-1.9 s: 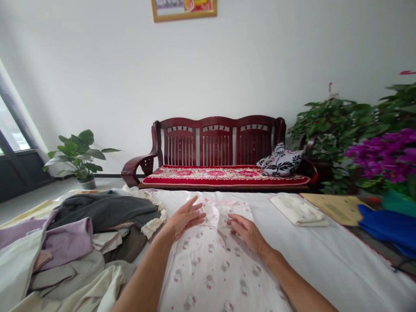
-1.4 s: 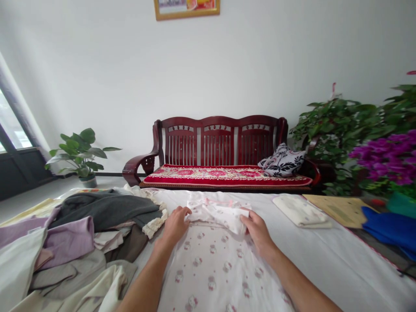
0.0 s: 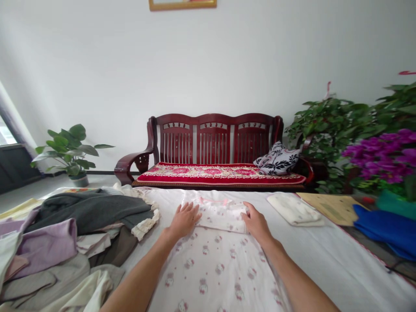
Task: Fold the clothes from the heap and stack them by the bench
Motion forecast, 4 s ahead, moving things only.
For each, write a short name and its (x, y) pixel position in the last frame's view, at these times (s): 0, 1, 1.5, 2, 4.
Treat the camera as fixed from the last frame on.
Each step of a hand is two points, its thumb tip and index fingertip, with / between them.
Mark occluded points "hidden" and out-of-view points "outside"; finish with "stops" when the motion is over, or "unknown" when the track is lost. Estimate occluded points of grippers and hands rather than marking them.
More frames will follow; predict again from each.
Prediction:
white shirt with cartoon print: (218, 258) (214, 262) (215, 266) (214, 265) (216, 224)
left hand: (198, 214)/(199, 206) (189, 226)/(189, 210) (152, 264)/(177, 246) (163, 280)/(177, 256) (168, 220)/(168, 230)
right hand: (243, 212)/(242, 202) (239, 225)/(236, 212) (271, 250)/(253, 231) (269, 272)/(247, 247) (263, 226)/(257, 215)

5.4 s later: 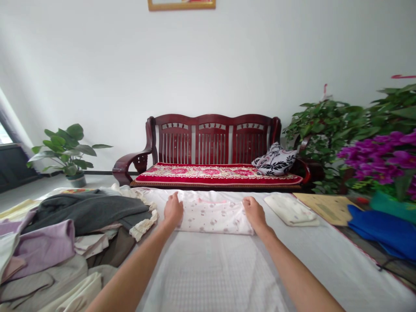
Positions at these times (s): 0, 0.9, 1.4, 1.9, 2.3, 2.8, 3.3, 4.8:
white shirt with cartoon print: (213, 214) (207, 215) (211, 215) (213, 215) (225, 214) (227, 211) (230, 214) (257, 211)
left hand: (181, 201)/(180, 194) (181, 214)/(177, 206) (182, 212)/(176, 208) (190, 204)/(190, 206) (208, 201)/(207, 201) (238, 216)/(235, 209) (228, 222)/(227, 209) (217, 227)/(212, 215)
right hand: (243, 201)/(241, 200) (226, 217)/(230, 207) (208, 225)/(210, 211) (208, 224)/(209, 211) (212, 220)/(209, 211) (231, 203)/(226, 205) (240, 215)/(238, 206) (261, 206)/(259, 197)

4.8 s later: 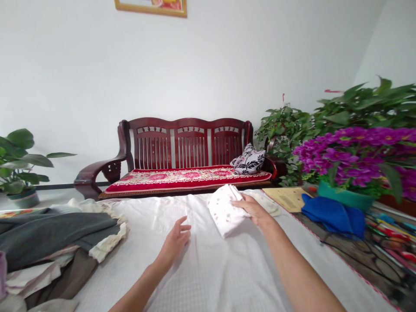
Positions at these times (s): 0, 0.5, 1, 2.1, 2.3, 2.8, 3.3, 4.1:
white shirt with cartoon print: (228, 209) (246, 203) (259, 199) stops
left hand: (191, 230)/(187, 219) (189, 237)/(191, 228) (189, 238)/(191, 229) (173, 280)/(186, 268) (165, 290)/(180, 278) (169, 283)/(183, 273) (170, 284)/(184, 273) outside

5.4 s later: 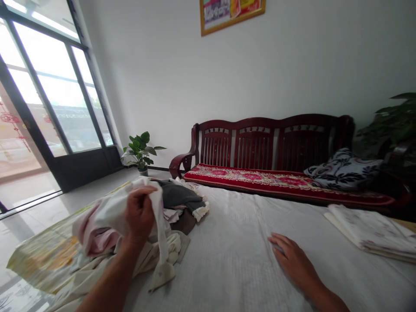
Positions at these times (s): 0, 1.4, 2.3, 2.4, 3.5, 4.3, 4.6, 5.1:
white shirt with pink sleeves: (117, 217) (256, 263) (259, 258) (256, 259) (272, 269) (267, 255) (285, 261) (263, 245)
left hand: (148, 193)/(150, 192) (217, 226)/(220, 219) (213, 226)/(212, 225) (213, 229)/(213, 225) (253, 287)/(256, 293) (207, 213)/(207, 215) (195, 191)/(193, 195) (223, 191)/(225, 188)
right hand: (275, 247)/(268, 239) (291, 235)/(286, 236) (355, 244)/(358, 242) unknown

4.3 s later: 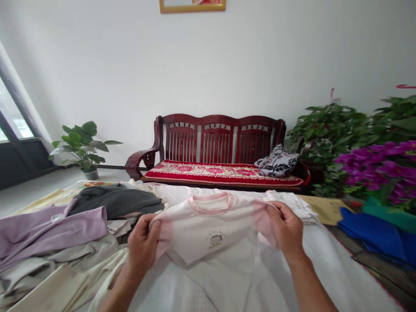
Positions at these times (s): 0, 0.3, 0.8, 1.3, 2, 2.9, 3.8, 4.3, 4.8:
white shirt with pink sleeves: (213, 251) (218, 265) (216, 239) (214, 246) (218, 249) (219, 246) (216, 244) (214, 240) (217, 240)
left hand: (159, 220)/(159, 221) (134, 202)/(134, 206) (181, 191)/(184, 187) (182, 246)/(184, 233) (186, 253)/(193, 248) (224, 273)/(228, 254) unknown
right hand: (269, 206)/(266, 205) (311, 209)/(311, 208) (260, 199)/(260, 196) (247, 242)/(248, 237) (271, 231)/(273, 227) unknown

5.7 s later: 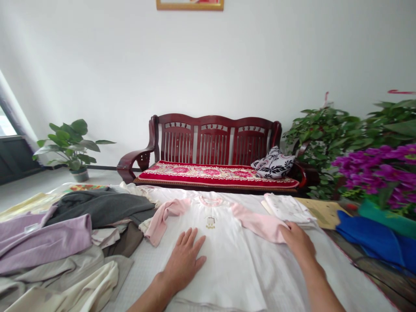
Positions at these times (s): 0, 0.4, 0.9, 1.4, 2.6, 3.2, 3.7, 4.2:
left hand: (202, 257)/(205, 237) (200, 256)/(204, 236) (206, 235)/(204, 231) (200, 203)/(199, 204) (193, 204)/(195, 199) (197, 212)/(201, 208) (167, 209)/(168, 206) (167, 197)/(165, 202)
right hand: (280, 225)/(280, 227) (248, 217)/(245, 216) (244, 229)/(244, 220) (247, 225)/(244, 225) (234, 227)/(231, 215) stops

